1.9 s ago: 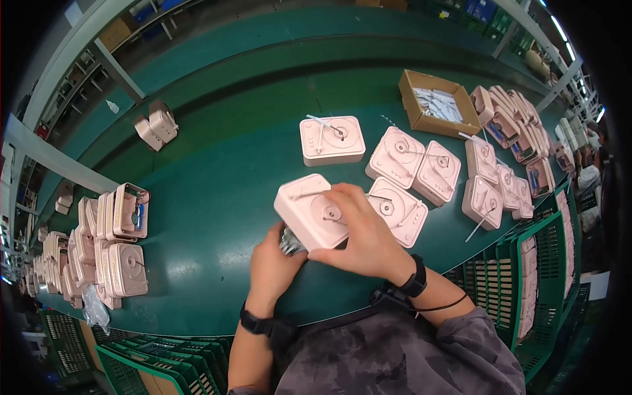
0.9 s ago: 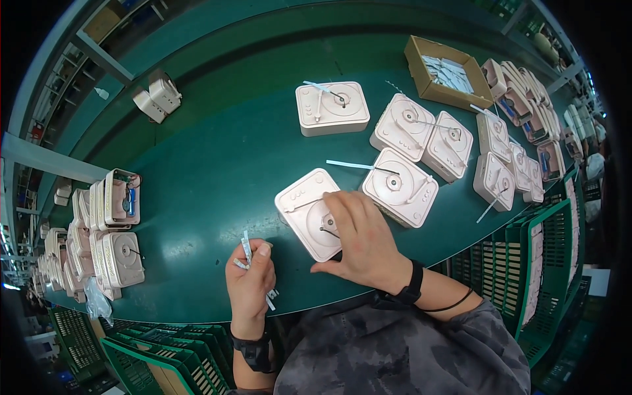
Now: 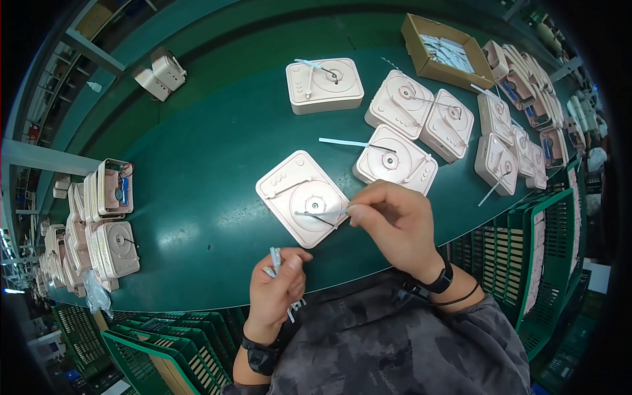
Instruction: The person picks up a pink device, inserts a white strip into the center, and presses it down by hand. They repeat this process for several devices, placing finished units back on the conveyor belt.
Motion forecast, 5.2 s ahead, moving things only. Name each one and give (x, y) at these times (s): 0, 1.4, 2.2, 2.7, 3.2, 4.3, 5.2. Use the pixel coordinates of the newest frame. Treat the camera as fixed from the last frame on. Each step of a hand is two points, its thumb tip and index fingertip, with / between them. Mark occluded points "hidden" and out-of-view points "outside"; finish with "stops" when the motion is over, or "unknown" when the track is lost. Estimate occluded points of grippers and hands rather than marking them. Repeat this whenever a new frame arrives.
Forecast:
pink record-player device: (303, 198) (307, 220) (317, 212) (322, 208) (321, 207) (318, 209) (333, 142)
pink record-player device: (169, 71) (169, 71) (169, 71) (169, 71) (169, 71) (169, 71) (267, 4)
pink record-player device: (152, 84) (152, 84) (152, 84) (152, 84) (152, 84) (152, 84) (241, 20)
bunch of white strips: (278, 269) (269, 241) (286, 234) (297, 242) (304, 244) (274, 247) hidden
white strip: (334, 212) (301, 218) (311, 219) (314, 224) hidden (295, 222) hidden
left hand: (294, 257)/(306, 260) (287, 234)/(284, 224) (300, 229)/(304, 217) (292, 240)/(306, 222) (287, 243)/(309, 218) (282, 243)/(292, 218) (207, 196)/(216, 198)
right hand: (348, 221)/(347, 215) (321, 222)/(319, 202) (328, 221)/(329, 216) (329, 228)/(329, 219) (326, 233)/(329, 224) (321, 247)/(324, 216) (240, 43)/(262, 17)

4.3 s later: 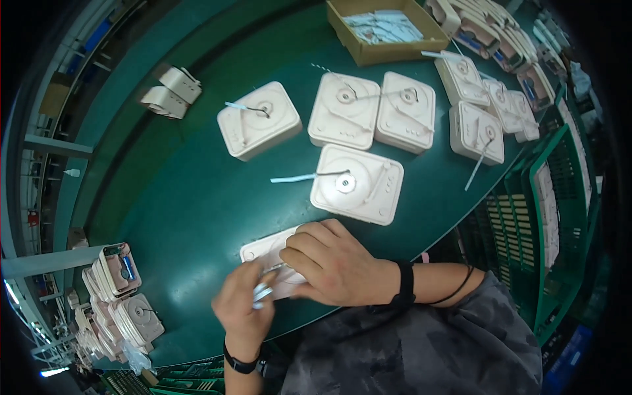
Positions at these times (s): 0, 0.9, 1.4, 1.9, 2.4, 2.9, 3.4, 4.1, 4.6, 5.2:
pink record-player device: (281, 259) (278, 181) stops
pink record-player device: (181, 84) (183, 56) (178, 75) (171, 229) (224, 202) (219, 255) (251, 265) (249, 255) stops
pink record-player device: (164, 103) (166, 81) (160, 113) (170, 260) (195, 281) (179, 297) stops
bunch of white strips: (261, 293) hidden hidden hidden (202, 298) (210, 320) (241, 291) (244, 280) (241, 271) (217, 303)
white strip: (272, 268) hidden hidden hidden hidden hidden hidden hidden hidden (256, 153)
left hand: (270, 284)/(269, 264) (196, 256)/(205, 254) (170, 247)/(180, 244) (203, 257)/(196, 250) (199, 289)/(205, 276) (208, 305)/(212, 298) (209, 268)/(221, 270) (201, 273)/(212, 259) (203, 271)/(212, 263) (207, 289)/(217, 277)
right hand: (302, 285)/(294, 258) (175, 101)/(187, 64) (169, 129)/(170, 105) (196, 284)/(169, 257) (252, 202)/(233, 202) (260, 270)/(236, 251) (276, 280)/(262, 263) (258, 278)/(266, 279) (247, 276)/(257, 276) (250, 278)/(255, 276)

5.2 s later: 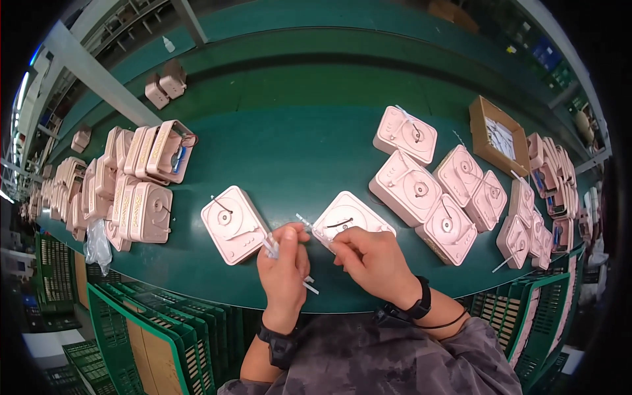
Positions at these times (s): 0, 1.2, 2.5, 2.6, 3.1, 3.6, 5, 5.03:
pink record-player device: (352, 223) (352, 223) (355, 247) (342, 248) (352, 244) (351, 242) (363, 246) (359, 243)
bunch of white strips: (275, 251) (300, 276) (321, 254) (299, 266) (315, 265) (318, 265) (261, 276) (263, 279)
white strip: (310, 225) (319, 256) hidden hidden (332, 254) (333, 251) (305, 256) (317, 251)
left hand: (279, 232)/(292, 227) (320, 264)/(316, 258) (333, 257)/(333, 244) (318, 260)/(318, 251) (326, 259)/(329, 252) (324, 260)/(328, 252) (283, 259)/(286, 255) (277, 261)/(281, 257)
right hand: (336, 244)/(336, 246) (337, 250)/(334, 241) (356, 242)/(356, 239) (344, 246)/(345, 241) (344, 256)/(342, 250) (343, 256)/(342, 249) (333, 280)/(337, 242) (334, 284)/(336, 242)

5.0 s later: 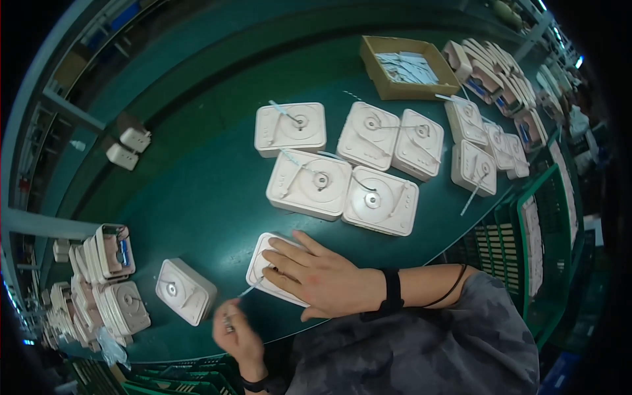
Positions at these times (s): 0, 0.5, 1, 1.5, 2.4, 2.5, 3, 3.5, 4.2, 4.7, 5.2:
pink record-player device: (281, 267) (262, 169) (269, 166) stops
pink record-player device: (186, 291) (171, 288) (145, 288) stops
pink record-player device: (135, 138) (135, 138) (146, 106) (147, 140) (227, 253) (225, 249) (226, 251) (281, 258) (270, 258) (270, 258) (273, 263)
pink record-player device: (122, 155) (122, 155) (130, 132) (141, 178) (221, 286) (217, 284) (213, 293) (181, 287) stops
bunch of white strips: (229, 324) (214, 288) (195, 323) (173, 298) (211, 317) (207, 318) (199, 314) (163, 332) (274, 319) (267, 326) (254, 299)
white strip: (250, 288) (230, 173) (227, 162) (224, 150) stops
white strip: hidden hidden hidden hidden hidden hidden hidden hidden (266, 313) (255, 302) (254, 278)
left hand: (233, 304)/(237, 298) (217, 284)/(210, 272) (195, 313)/(199, 305) (176, 284)/(182, 279) (214, 299)/(218, 304) (215, 301)/(218, 306) (202, 299)/(206, 299) (158, 313)/(165, 311) (294, 311)/(303, 306) (274, 300)/(264, 291) (269, 282)/(266, 277)
right hand: (287, 307)/(267, 270) (262, 206)/(268, 155) (138, 154)/(147, 115) (150, 191)/(161, 169) (265, 277)/(238, 272) (265, 279)/(238, 275) (275, 289)/(248, 286) (303, 307)/(298, 303) (288, 294)/(284, 292) (282, 294)/(280, 290) (277, 277)/(274, 272)

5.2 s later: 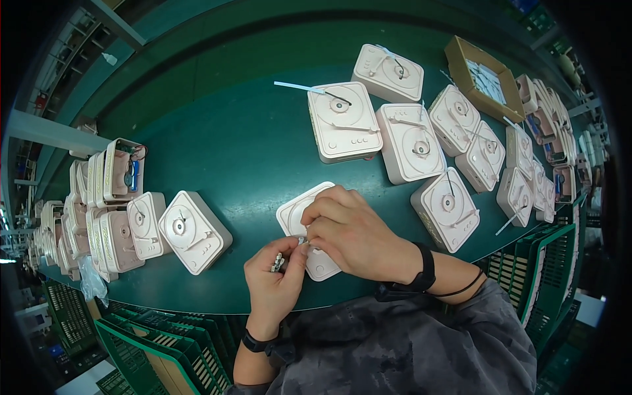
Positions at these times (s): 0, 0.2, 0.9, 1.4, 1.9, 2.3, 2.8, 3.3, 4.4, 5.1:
pink record-player device: (316, 227) (316, 227) (314, 227) (312, 227) (313, 229) (322, 225) (477, 149) (521, 153) stops
pink record-player device: (195, 232) (195, 232) (195, 232) (195, 232) (195, 232) (197, 222) (243, 232) (310, 228) (317, 229) (313, 194)
bunch of white strips: (278, 263) (283, 263) (295, 261) (301, 264) (304, 263) (220, 263) (245, 279) (288, 276) (256, 266) hidden
white strip: (302, 240) (307, 239) (310, 244) (296, 236) (283, 229) (272, 223) (447, 103) (506, 119) stops
left hand: (301, 246)/(298, 241) (302, 246)/(300, 239) (303, 252)/(307, 242) (298, 257)/(309, 242) (303, 257)/(310, 237) (235, 243)/(211, 235) (261, 265)/(233, 248) (322, 271)/(318, 263) (240, 232)/(243, 229) (270, 221)/(271, 222)
right hand: (316, 244)/(316, 237) (319, 239)/(319, 232) (324, 245)/(317, 234) (325, 246)/(319, 233) (322, 244)/(317, 235) (330, 272)/(316, 225) (458, 192)/(487, 148) (431, 202)/(441, 171) (325, 236)/(330, 212) (308, 215)/(314, 211)

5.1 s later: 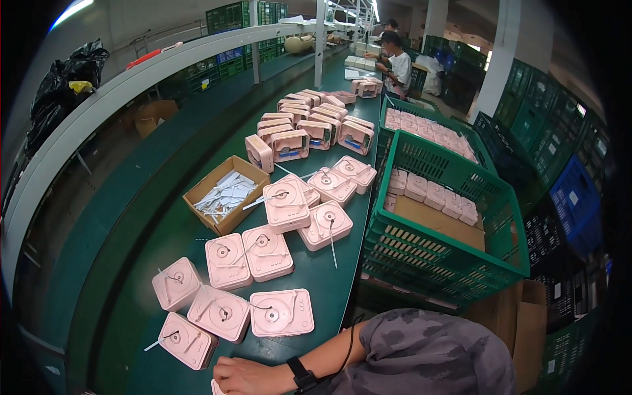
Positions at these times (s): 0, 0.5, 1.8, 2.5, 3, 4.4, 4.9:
pink record-player device: (217, 388) hidden outside outside outside (220, 276) (220, 276)
pink record-player device: (105, 381) (105, 381) (105, 381) (105, 381) (105, 381) (95, 353) (102, 346)
pink record-player device: (106, 391) (106, 391) (106, 391) (106, 391) (106, 391) (92, 373) (93, 364)
bunch of white strips: hidden hidden outside outside outside (113, 387) hidden
white strip: hidden hidden outside outside outside (192, 250) (192, 250)
left hand: outside outside outside outside outside (106, 374)/(104, 382) (103, 359)/(105, 368)
right hand: outside/(229, 394) outside outside outside outside (101, 359)/(95, 330) (112, 357)/(112, 340)

